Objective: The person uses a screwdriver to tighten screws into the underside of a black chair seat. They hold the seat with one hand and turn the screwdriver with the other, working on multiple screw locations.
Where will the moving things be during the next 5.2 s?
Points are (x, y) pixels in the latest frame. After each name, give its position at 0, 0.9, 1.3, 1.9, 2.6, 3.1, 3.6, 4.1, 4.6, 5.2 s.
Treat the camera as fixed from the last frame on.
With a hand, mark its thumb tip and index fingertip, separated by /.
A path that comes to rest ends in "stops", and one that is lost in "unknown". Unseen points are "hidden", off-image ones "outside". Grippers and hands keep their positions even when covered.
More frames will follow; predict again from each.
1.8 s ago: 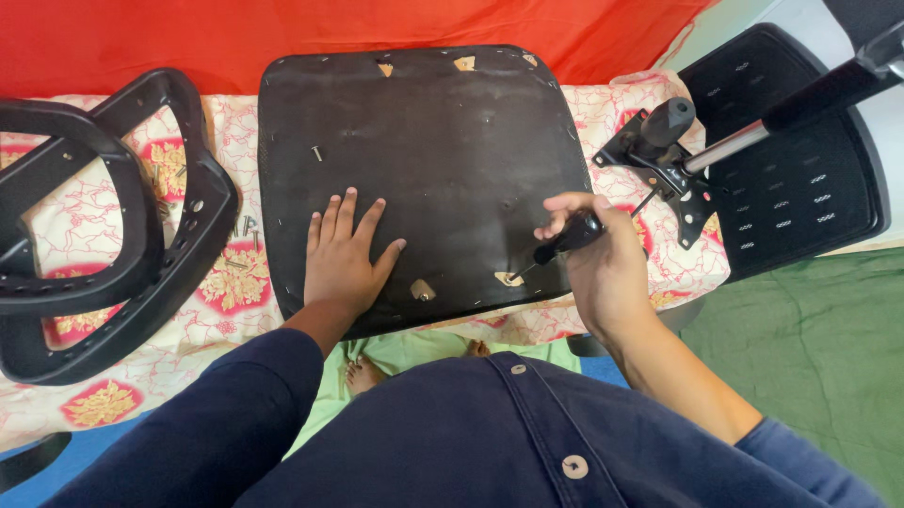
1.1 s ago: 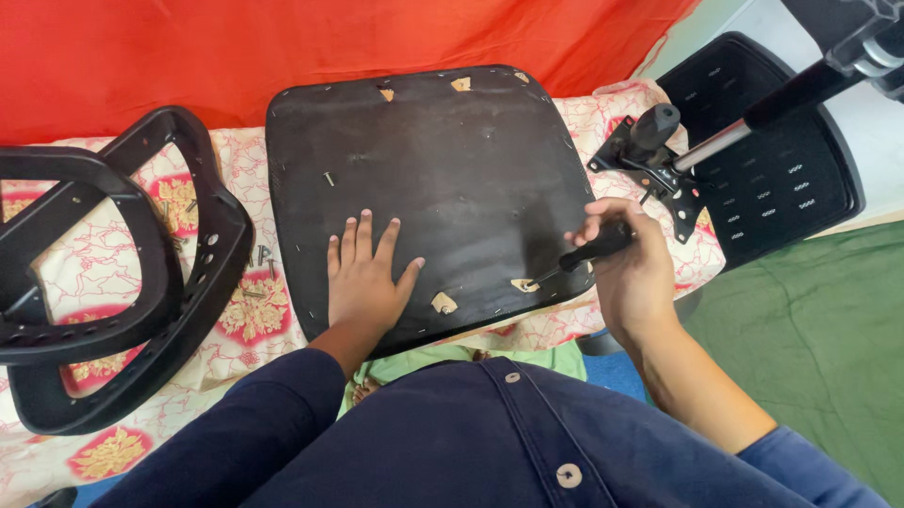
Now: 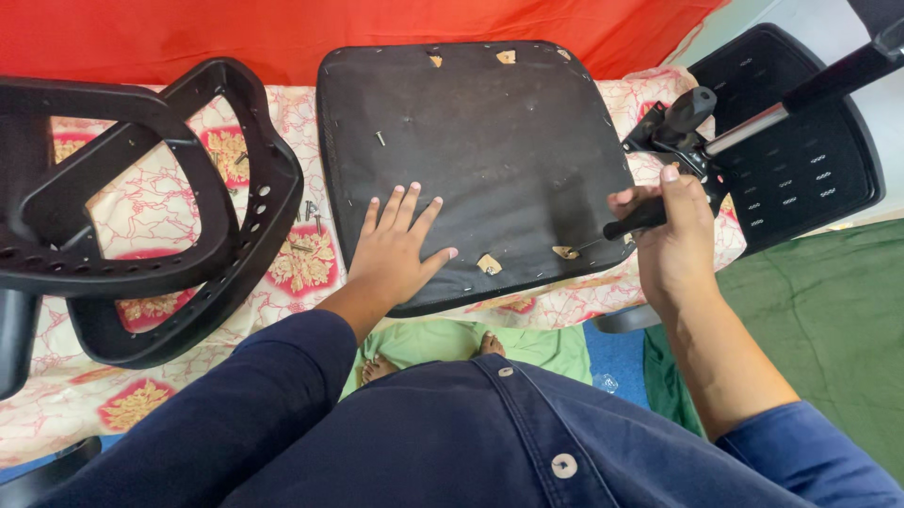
left hand: (452, 253)/(436, 198) (451, 254)/(435, 199) (451, 255)/(436, 201) (450, 256)/(435, 202) (449, 256)/(434, 202) (449, 255)/(433, 201) (449, 255)/(433, 201) (423, 234)/(396, 193) (413, 229)/(382, 188) (410, 225)/(378, 188)
right hand: (675, 173)/(661, 194) (671, 171)/(645, 173) (660, 162)/(655, 185) (660, 173)/(650, 175) (649, 178)/(656, 197) (658, 177)/(634, 182) (668, 181)/(632, 172) (642, 178)/(643, 184) (636, 193)/(640, 194) (625, 205)/(628, 203)

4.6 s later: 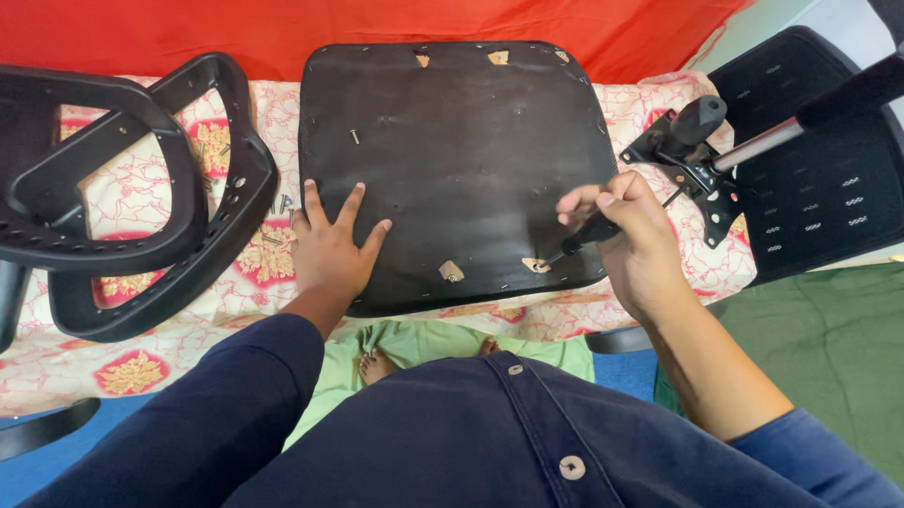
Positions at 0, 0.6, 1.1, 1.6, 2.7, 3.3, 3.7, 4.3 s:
right hand: (606, 202)/(611, 204) (595, 214)/(599, 212) (610, 225)/(603, 225) (624, 229)/(595, 208) (581, 247)/(603, 227) (578, 237)/(596, 223) (580, 250)/(606, 220) (584, 258)/(566, 225)

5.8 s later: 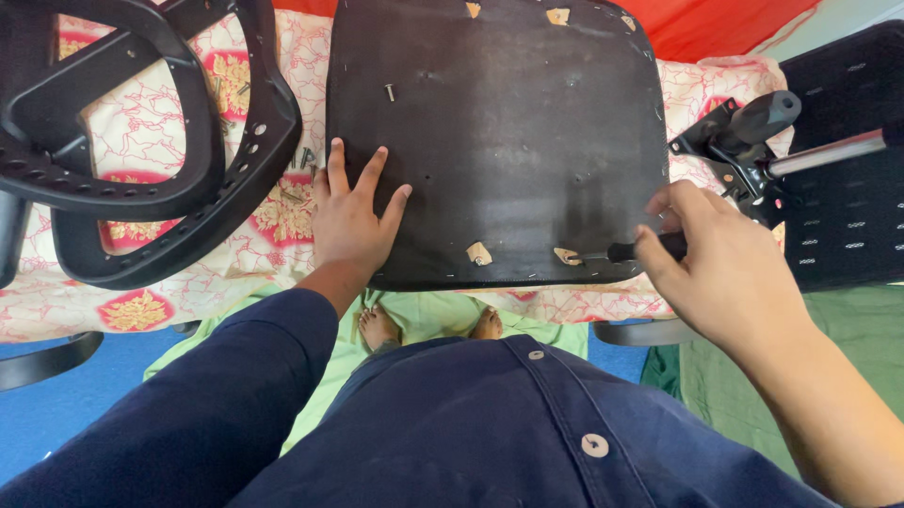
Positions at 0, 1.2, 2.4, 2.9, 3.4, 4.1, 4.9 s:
black-handled screwdriver: (629, 251) (636, 239) (634, 243) (636, 239) (632, 245) (644, 240) (648, 244)
right hand: (640, 238)/(657, 207) (637, 259)/(652, 212) (630, 242)/(650, 230) (623, 247)/(658, 195) (605, 251)/(616, 241) (644, 239)/(677, 241) (642, 255)/(658, 211)

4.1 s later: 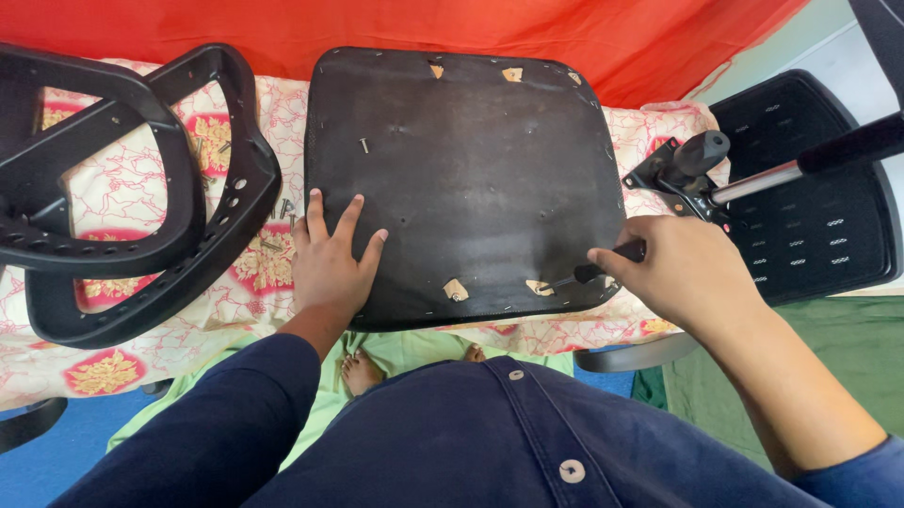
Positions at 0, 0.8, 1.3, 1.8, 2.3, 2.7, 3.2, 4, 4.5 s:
right hand: (600, 264)/(630, 264) (599, 279)/(610, 238) (595, 272)/(624, 266) (595, 264)/(613, 265) (614, 258)/(629, 250) (593, 277)/(613, 254) (592, 288)/(598, 251) (585, 244)/(595, 230) (601, 236)/(619, 228)

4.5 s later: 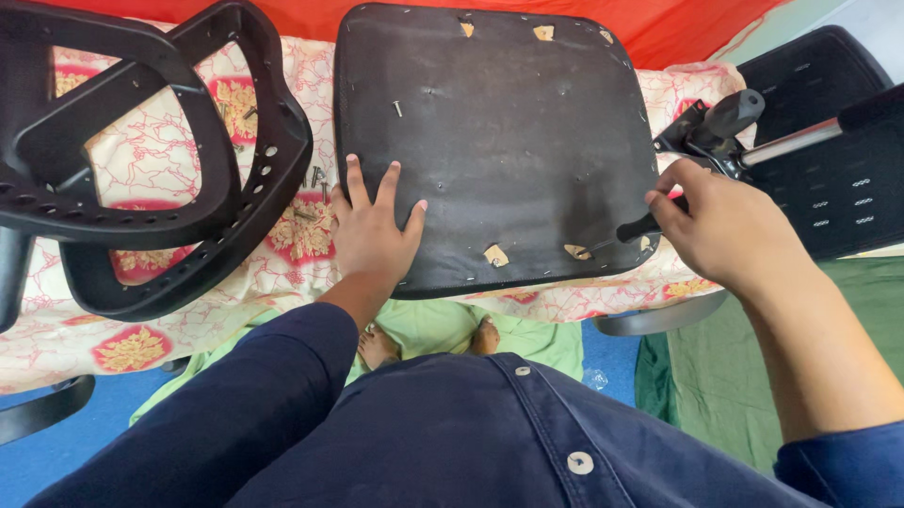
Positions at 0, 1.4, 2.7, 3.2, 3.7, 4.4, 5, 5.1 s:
right hand: (652, 204)/(669, 196) (655, 217)/(675, 208) (689, 183)/(653, 179) (661, 192)/(670, 193) (659, 194)/(672, 199) stops

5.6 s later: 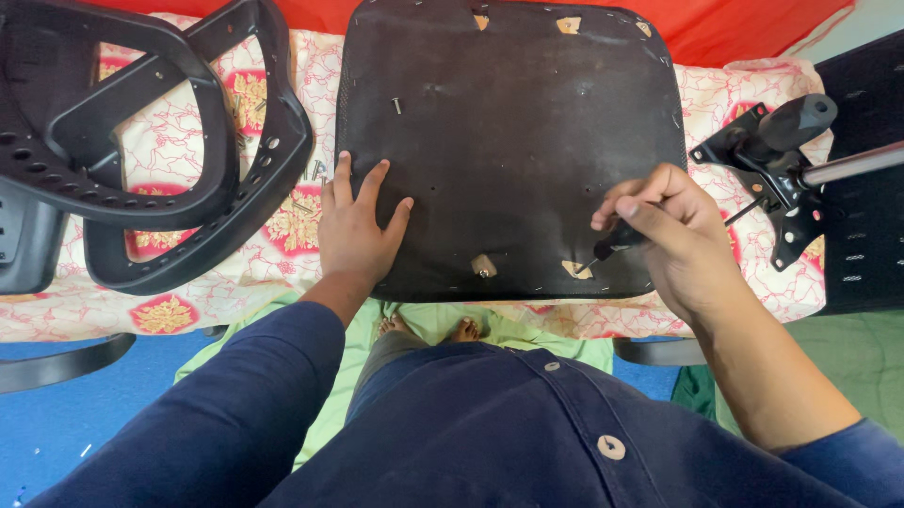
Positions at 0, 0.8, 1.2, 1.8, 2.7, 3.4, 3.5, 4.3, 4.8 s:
black-handled screwdriver: (613, 243) (619, 239) (621, 236) (634, 231) (624, 233) (628, 231) (625, 240) (619, 241) (627, 246)
right hand: (628, 203)/(643, 207) (636, 195)/(648, 199) (663, 199)/(628, 211) (684, 183)/(636, 194) (668, 195)/(627, 203) (673, 195)/(633, 204) (661, 205)/(637, 213) (657, 207)/(632, 216) (646, 208)/(623, 208)

